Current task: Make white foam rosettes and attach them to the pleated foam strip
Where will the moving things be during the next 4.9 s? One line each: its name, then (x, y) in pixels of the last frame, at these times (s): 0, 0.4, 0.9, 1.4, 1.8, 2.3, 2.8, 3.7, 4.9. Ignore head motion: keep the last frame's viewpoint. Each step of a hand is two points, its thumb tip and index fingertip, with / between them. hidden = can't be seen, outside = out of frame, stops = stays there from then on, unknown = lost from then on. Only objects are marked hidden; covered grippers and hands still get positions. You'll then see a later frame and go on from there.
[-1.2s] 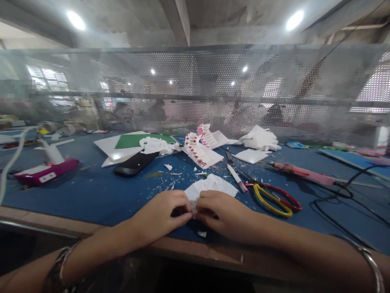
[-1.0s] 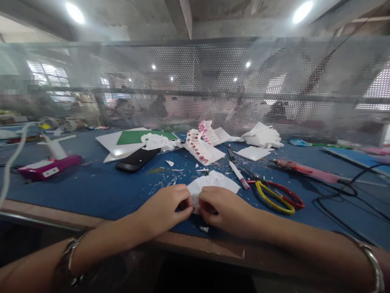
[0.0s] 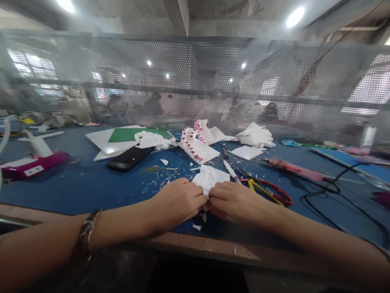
left hand: (200, 205)/(197, 207) (192, 202)/(193, 206) (197, 195)/(189, 201) (196, 197)/(199, 190) (206, 207)/(208, 206) (205, 207)/(205, 211) (198, 208)/(197, 210) (192, 199)/(191, 199) (190, 200)/(188, 203)
right hand: (209, 208)/(215, 209) (206, 206)/(204, 206) (211, 204)/(212, 207) (214, 206)/(212, 208) (219, 209)/(216, 211) (211, 213)/(212, 214) (209, 210)/(210, 214) (212, 207)/(205, 212) (208, 203)/(206, 207)

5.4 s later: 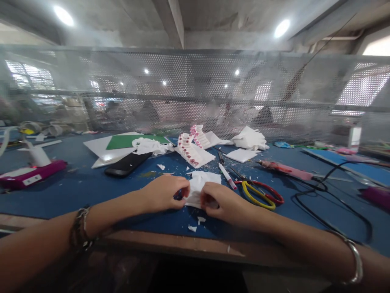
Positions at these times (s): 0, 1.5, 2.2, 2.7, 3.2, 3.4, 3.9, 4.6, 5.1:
thin white foam piece: (199, 185) (201, 184) (203, 183) (206, 180) (204, 172) (205, 173) (206, 180) (205, 181) (206, 185)
left hand: (184, 200)/(186, 201) (191, 203)/(193, 208) (194, 213)/(196, 209) (199, 205)/(199, 208) (207, 172)/(205, 174) (209, 169)/(208, 170) (210, 170)/(206, 176) (211, 169)/(210, 173) (209, 168)/(209, 173)
right hand: (206, 206)/(203, 206) (207, 210)/(206, 213) (208, 214)/(206, 213) (210, 212)/(211, 213) (210, 170)/(211, 173) (213, 167)/(211, 164) (214, 173)/(209, 173) (210, 178)/(210, 172) (211, 177)/(209, 173)

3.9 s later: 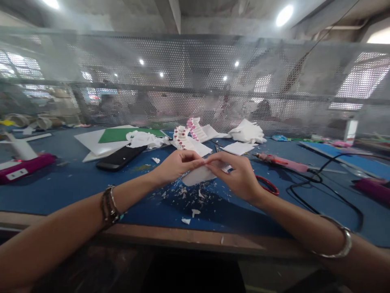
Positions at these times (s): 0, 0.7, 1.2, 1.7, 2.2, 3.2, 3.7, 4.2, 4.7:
thin white foam piece: (201, 173) (200, 174) (200, 177) (201, 178) (202, 180) (200, 180) (200, 182) (200, 178) (198, 176)
left hand: (204, 162)/(201, 168) (206, 161)/(205, 166) (204, 161)/(204, 166) (206, 163)/(205, 168) (208, 169)/(206, 169) (206, 168)/(205, 168) (206, 170)/(204, 171) (204, 165)/(204, 165) (205, 161)/(203, 162)
right hand: (208, 166)/(204, 165) (204, 170)/(204, 165) (206, 169)/(204, 166) (208, 166)/(206, 168) (208, 167)/(211, 168) (209, 167)/(207, 160) (207, 170)/(208, 170) (212, 163)/(212, 156) (208, 168)/(204, 164)

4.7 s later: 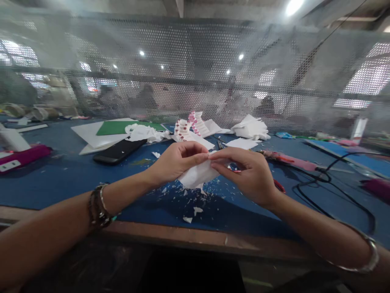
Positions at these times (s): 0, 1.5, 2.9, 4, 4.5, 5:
thin white foam piece: (201, 173) (210, 175) (212, 178) (208, 185) (203, 144) (207, 170)
left hand: (209, 157)/(207, 158) (211, 158)/(209, 163) (211, 163)/(211, 165) (202, 198)/(202, 200) (194, 127)/(194, 127) (204, 196)/(207, 199)
right hand: (212, 164)/(208, 160) (215, 164)/(214, 164) (221, 158)/(217, 158) (214, 197)/(214, 203) (219, 140)/(212, 131) (211, 203)/(209, 190)

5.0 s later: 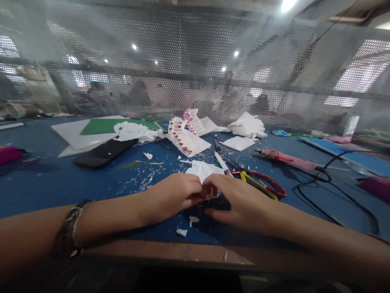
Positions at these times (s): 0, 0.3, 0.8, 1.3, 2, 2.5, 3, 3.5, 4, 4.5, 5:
thin white foam piece: (204, 173) (203, 174) (201, 176) (198, 175) (203, 171) (204, 172) (206, 172) (204, 171) (203, 172) (200, 183) (201, 185)
left hand: (201, 202)/(204, 204) (194, 201)/(196, 205) (192, 197)/(192, 200) (182, 196)/(184, 198) (201, 200)/(200, 202) (199, 194)/(199, 196) (202, 194)/(202, 195) (199, 197)/(200, 198) (203, 181)/(203, 184) (206, 179)/(201, 187) (206, 173)/(204, 175)
right hand: (208, 210)/(206, 196) (202, 202)/(204, 202) (203, 196)/(204, 202) (206, 198)/(205, 200) (206, 200)/(207, 202) (210, 195)/(209, 198) (210, 196)/(211, 202) (206, 195)/(207, 198) (210, 182)/(206, 182) (210, 173)/(204, 167) (206, 169)/(210, 175)

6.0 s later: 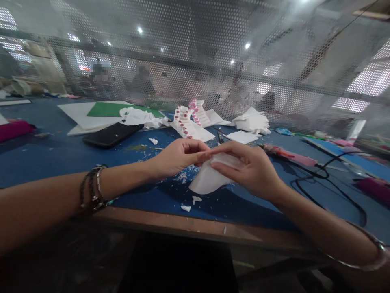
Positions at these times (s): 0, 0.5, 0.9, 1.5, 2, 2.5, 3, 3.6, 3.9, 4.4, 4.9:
right hand: (215, 165)/(209, 156) (216, 166)/(212, 162) (215, 163)/(215, 164) (218, 161)/(220, 162) (219, 158)/(221, 159) (215, 162)/(213, 159) (218, 165)/(215, 164) (211, 165)/(210, 163) (215, 166)/(212, 161) (216, 164)/(216, 165) (217, 160)/(217, 160)

